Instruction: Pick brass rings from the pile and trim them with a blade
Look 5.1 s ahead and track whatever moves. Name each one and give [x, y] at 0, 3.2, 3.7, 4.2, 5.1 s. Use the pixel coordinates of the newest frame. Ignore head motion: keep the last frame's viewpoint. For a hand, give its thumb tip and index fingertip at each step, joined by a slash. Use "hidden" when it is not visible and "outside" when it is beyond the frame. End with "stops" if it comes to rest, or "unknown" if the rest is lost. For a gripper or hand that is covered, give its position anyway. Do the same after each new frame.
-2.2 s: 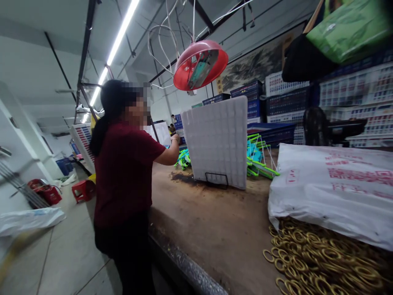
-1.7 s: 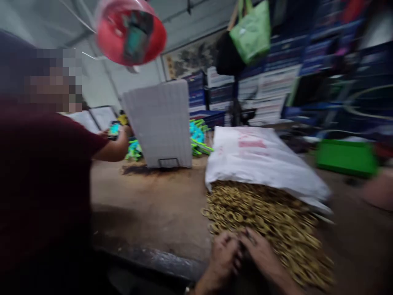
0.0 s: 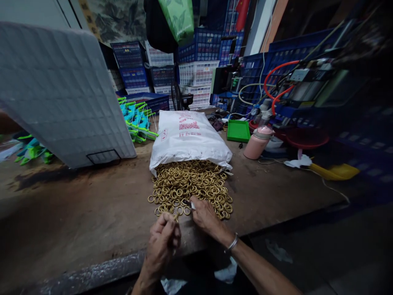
small blade with white handle: [190, 205] hidden hidden [183, 214] [176, 225]

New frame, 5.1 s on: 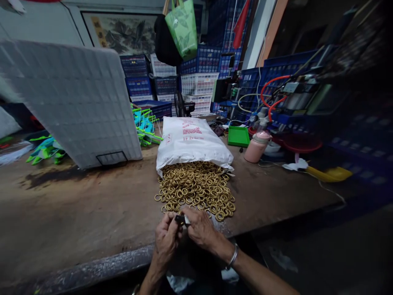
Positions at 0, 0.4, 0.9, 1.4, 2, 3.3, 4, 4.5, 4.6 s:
small blade with white handle: [183, 220] [184, 220] [187, 211] [178, 213] [187, 205] [181, 215] [184, 207] [182, 204] [181, 205]
bunch of brass rings: hidden hidden [157, 236] [157, 237] hidden hidden [177, 227] [168, 229] [168, 229]
brass ring: hidden hidden [176, 229] [176, 229] [177, 212] [176, 214] hidden hidden hidden
brass ring: hidden hidden hidden hidden hidden hidden [179, 214] [172, 213] [171, 214]
left hand: [181, 216]/[180, 220] [181, 218]/[181, 222] [158, 214]/[160, 222] [158, 220]/[159, 224] [176, 210]/[177, 214] [177, 211]/[177, 216] [175, 215]/[175, 221] [170, 211]/[174, 218] [170, 211]/[174, 218]
right hand: [193, 224]/[183, 220] [191, 222]/[184, 220] [189, 214]/[187, 213] [183, 217]/[179, 216] [179, 208]/[180, 211] [187, 220]/[180, 218] [189, 213]/[184, 210] [174, 210]/[174, 216] [173, 212]/[173, 218]

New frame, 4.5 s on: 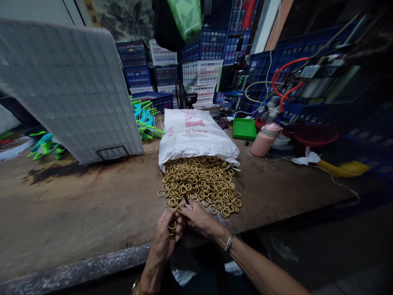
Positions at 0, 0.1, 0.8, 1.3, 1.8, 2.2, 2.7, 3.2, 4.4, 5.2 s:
small blade with white handle: [187, 201] [186, 202] [189, 207] [187, 208] [187, 208] [185, 214] [182, 217] [185, 209] [188, 207] [201, 214]
bunch of brass rings: [173, 227] [172, 227] [174, 230] [173, 232] [172, 234] [172, 233] [172, 233] [174, 238] hidden hidden
brass ring: [176, 211] [175, 212] [179, 212] [178, 214] [178, 216] [179, 214] [177, 216] [181, 222] hidden hidden
brass ring: hidden hidden hidden hidden hidden hidden hidden hidden [181, 226] [191, 225]
left hand: [174, 208]/[178, 215] [174, 208]/[178, 215] [177, 210]/[176, 212] [178, 211]/[178, 211] [179, 216]/[176, 216] [177, 215]/[175, 214] [177, 217]/[173, 217] [181, 225]/[179, 222] [216, 269]/[216, 271] [196, 226]/[196, 228]
right hand: [178, 208]/[178, 213] [178, 210]/[178, 215] [182, 208]/[179, 209] [179, 210]/[177, 210] [178, 207]/[180, 214] [189, 216]/[182, 215] [191, 216]/[183, 214] [195, 214]/[186, 210] [190, 212]/[186, 211] [193, 219]/[194, 225]

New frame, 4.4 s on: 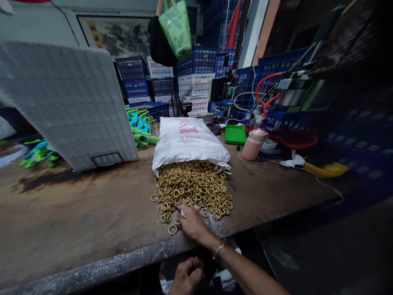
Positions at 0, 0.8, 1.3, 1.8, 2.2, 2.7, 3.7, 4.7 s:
small blade with white handle: [181, 211] [192, 217] [194, 217] [187, 232] [187, 232] [180, 223] [186, 223] [179, 232]
brass ring: [173, 230] [183, 229] [185, 229] [182, 227] [181, 230] [155, 240] hidden hidden
left hand: [207, 273]/[207, 276] [186, 228]/[187, 231] [187, 230]/[187, 234] [183, 229]/[184, 234] [184, 232]/[185, 238] [157, 242]/[160, 246] [176, 228]/[176, 232] [174, 229]/[174, 233]
right hand: [182, 216]/[178, 216] [184, 222]/[185, 228] [188, 219]/[188, 228] [195, 240]/[184, 233] [193, 240]/[184, 235] [186, 230]/[182, 224] [178, 223]/[180, 228] [188, 239]/[178, 234]

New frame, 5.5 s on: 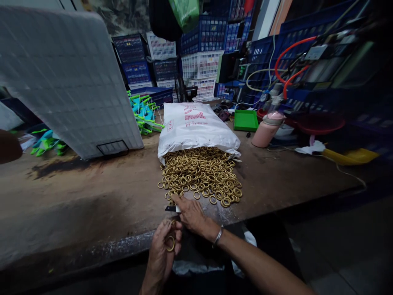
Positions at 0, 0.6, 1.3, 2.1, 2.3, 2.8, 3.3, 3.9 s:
small blade with white handle: [173, 209] [175, 210] [190, 203] [187, 203] [188, 204] [185, 216] [182, 210] [169, 208]
bunch of brass rings: [170, 241] [163, 234] hidden hidden hidden hidden hidden [155, 237]
brass ring: hidden [174, 200] [181, 211] [181, 214] [181, 215] [178, 215] [175, 221] hidden
left hand: [172, 221]/[175, 223] [164, 216]/[164, 219] [180, 210]/[181, 216] [183, 215]/[184, 220] [183, 215]/[184, 224] [180, 215]/[178, 218] [174, 222]/[173, 229] [155, 222]/[157, 219]
right hand: [184, 212]/[172, 200] [183, 212]/[176, 205] [182, 209]/[184, 213] [182, 210]/[183, 217] [183, 210]/[184, 218] [192, 221]/[185, 217] [191, 213]/[186, 210] [175, 213]/[172, 205]

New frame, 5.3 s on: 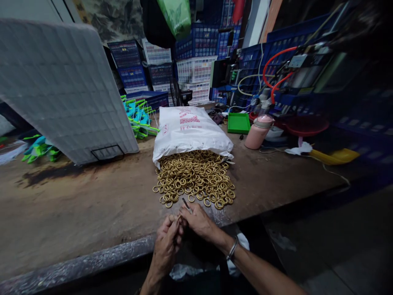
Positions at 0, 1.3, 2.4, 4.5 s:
small blade with white handle: [187, 206] [174, 202] [194, 197] hidden
left hand: [179, 218]/[180, 227] [170, 221]/[176, 229] [178, 204]/[179, 202] unknown
right hand: [181, 208]/[183, 218] [181, 206]/[178, 201] [187, 202]/[189, 206] unknown

